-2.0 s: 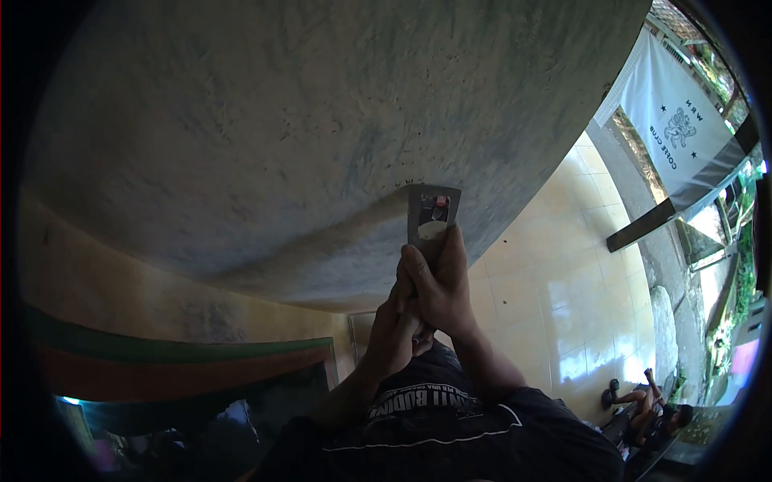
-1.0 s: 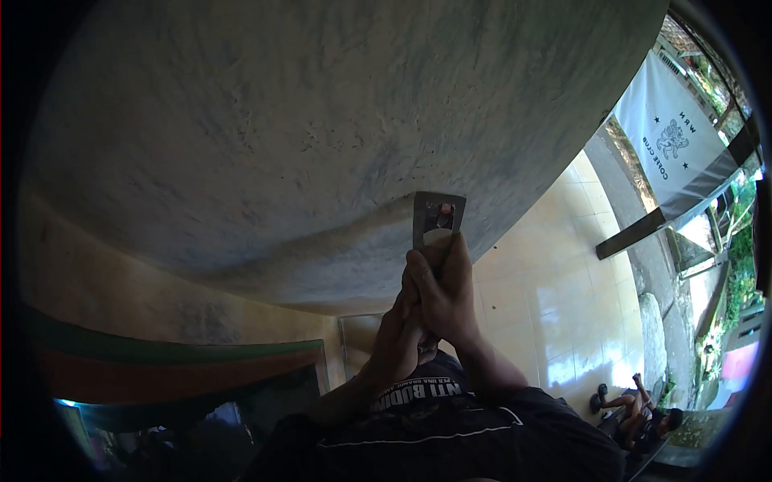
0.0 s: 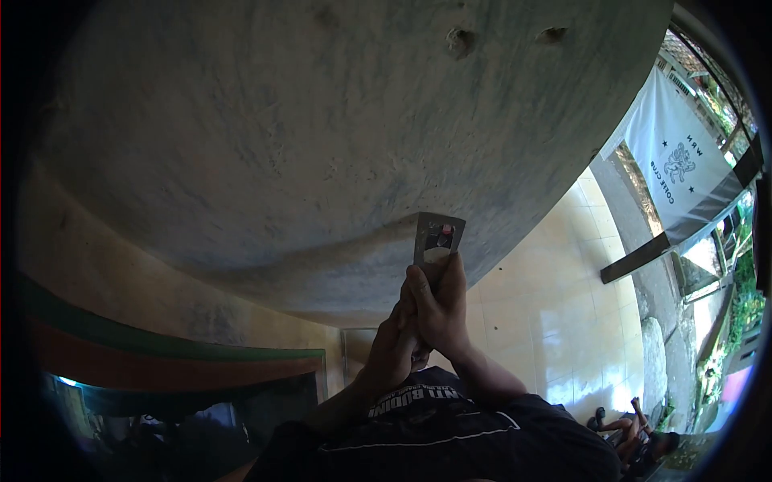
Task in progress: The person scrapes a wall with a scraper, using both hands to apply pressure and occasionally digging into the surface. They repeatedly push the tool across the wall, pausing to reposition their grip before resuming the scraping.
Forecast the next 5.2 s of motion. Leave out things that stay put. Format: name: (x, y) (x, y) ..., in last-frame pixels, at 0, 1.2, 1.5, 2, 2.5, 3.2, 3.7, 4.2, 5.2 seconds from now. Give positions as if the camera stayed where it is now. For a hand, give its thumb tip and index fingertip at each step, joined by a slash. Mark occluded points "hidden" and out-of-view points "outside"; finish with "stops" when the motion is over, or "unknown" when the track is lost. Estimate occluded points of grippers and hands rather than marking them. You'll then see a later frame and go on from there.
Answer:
metal scraper with label: (435, 253) (444, 237) (436, 264) (441, 252) (442, 253) (448, 248) (446, 254) (448, 247) (447, 237)
right hand: (411, 268)/(423, 254) (416, 253)/(429, 245) (414, 273)/(425, 267) (417, 264)/(428, 260) (417, 267)/(429, 266) (423, 264)/(432, 261) (424, 265)/(435, 264) (425, 262)/(436, 261) (422, 256)/(436, 256)

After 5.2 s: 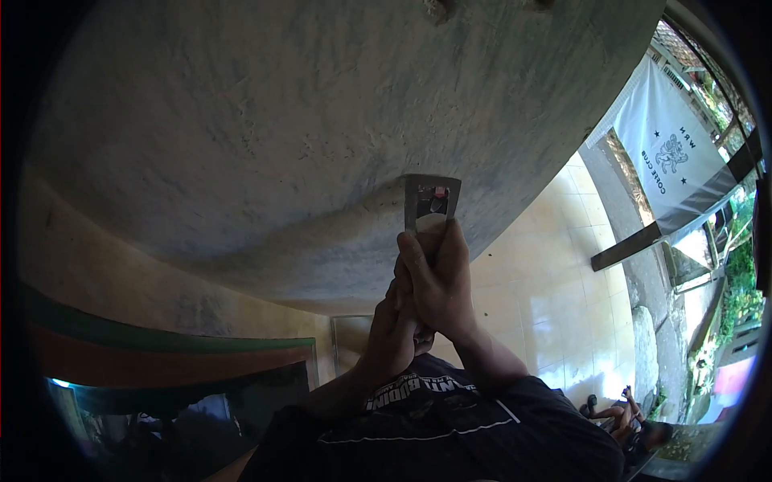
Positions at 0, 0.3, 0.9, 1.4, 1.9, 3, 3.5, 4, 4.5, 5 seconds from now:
metal scraper with label: (429, 221) (426, 220) (412, 246) (412, 249) (418, 236) (421, 235) (422, 234) (422, 235) (426, 226) (415, 243)
left hand: (412, 289)/(425, 291) (407, 289)/(421, 288) (398, 305)/(410, 298) (393, 301)/(408, 301) (398, 296)/(411, 296) (406, 298)/(421, 296) (406, 298)/(420, 294) (408, 298)/(421, 298) (409, 292)/(422, 295) (401, 301)/(413, 299)
right hand: (403, 241)/(418, 241) (397, 238)/(411, 239) (386, 259)/(400, 256) (388, 254)/(401, 256) (389, 250)/(401, 246) (394, 251)/(409, 253) (396, 250)/(408, 246) (398, 252)/(410, 250) (398, 242)/(412, 244) (389, 255)/(403, 253)

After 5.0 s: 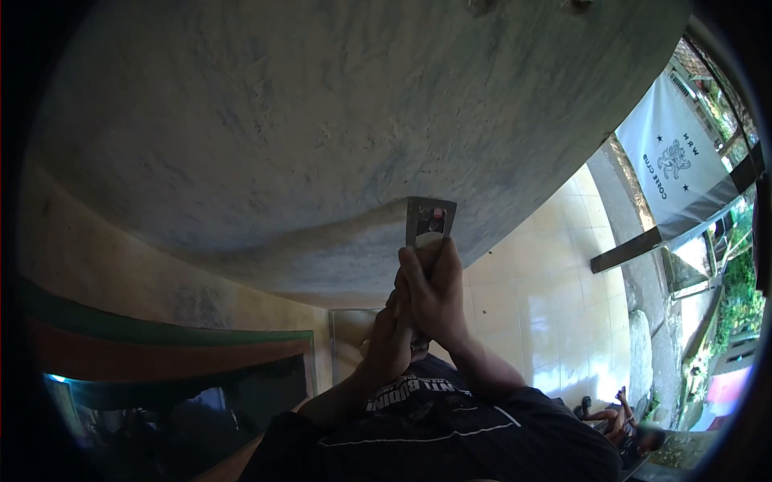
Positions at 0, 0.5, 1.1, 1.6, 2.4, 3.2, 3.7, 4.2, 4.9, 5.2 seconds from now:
metal scraper with label: (427, 239) (432, 225) (418, 239) (423, 226) (432, 227) (423, 233) (414, 239) (436, 223) (431, 210) (419, 219)
left hand: (411, 296)/(422, 295) (411, 289)/(427, 289) (402, 297)/(417, 297) (406, 292)/(419, 290) (413, 291)/(427, 292) (406, 295)/(421, 293) (397, 292)/(410, 294) (420, 291)/(426, 279) (411, 268)/(423, 273) (399, 271)/(413, 267)
right hand: (402, 250)/(415, 248) (405, 243)/(417, 243) (396, 251)/(407, 251) (399, 240)/(412, 239) (406, 241)/(419, 246) (398, 249)/(412, 252) (392, 251)/(403, 253) (412, 240)/(422, 237) (406, 223)/(417, 223) (397, 231)/(409, 229)

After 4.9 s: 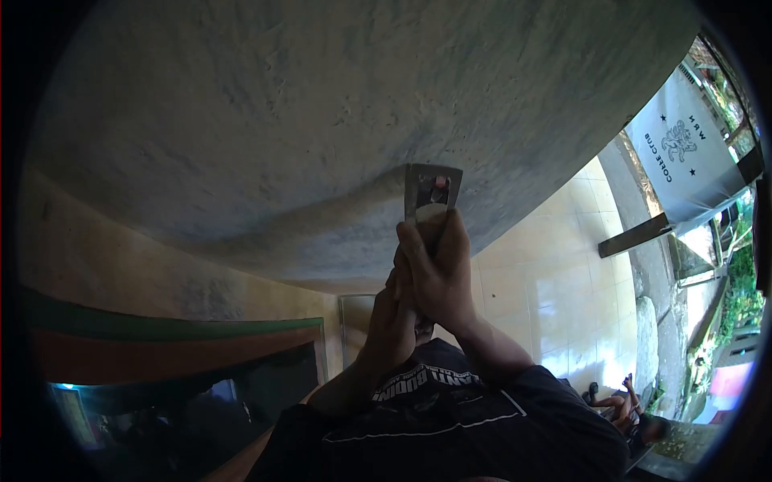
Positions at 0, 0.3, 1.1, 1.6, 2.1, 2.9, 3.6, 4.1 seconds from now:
metal scraper with label: (429, 212) (417, 222) (434, 225) (444, 206) (427, 218) (434, 216) (446, 220) (447, 220)
left hand: (408, 278)/(423, 281) (395, 281)/(412, 274) (412, 287)/(422, 284) (417, 279)/(430, 283) (407, 277)/(419, 283) (423, 290)/(431, 288) (434, 293)/(440, 289) (433, 288)/(445, 294)
right hand: (400, 230)/(413, 229) (390, 238)/(404, 235) (405, 237)/(419, 237) (411, 221)/(426, 224) (403, 225)/(415, 224) (407, 233)/(423, 238) (425, 241)/(437, 239) (425, 234)/(438, 237)

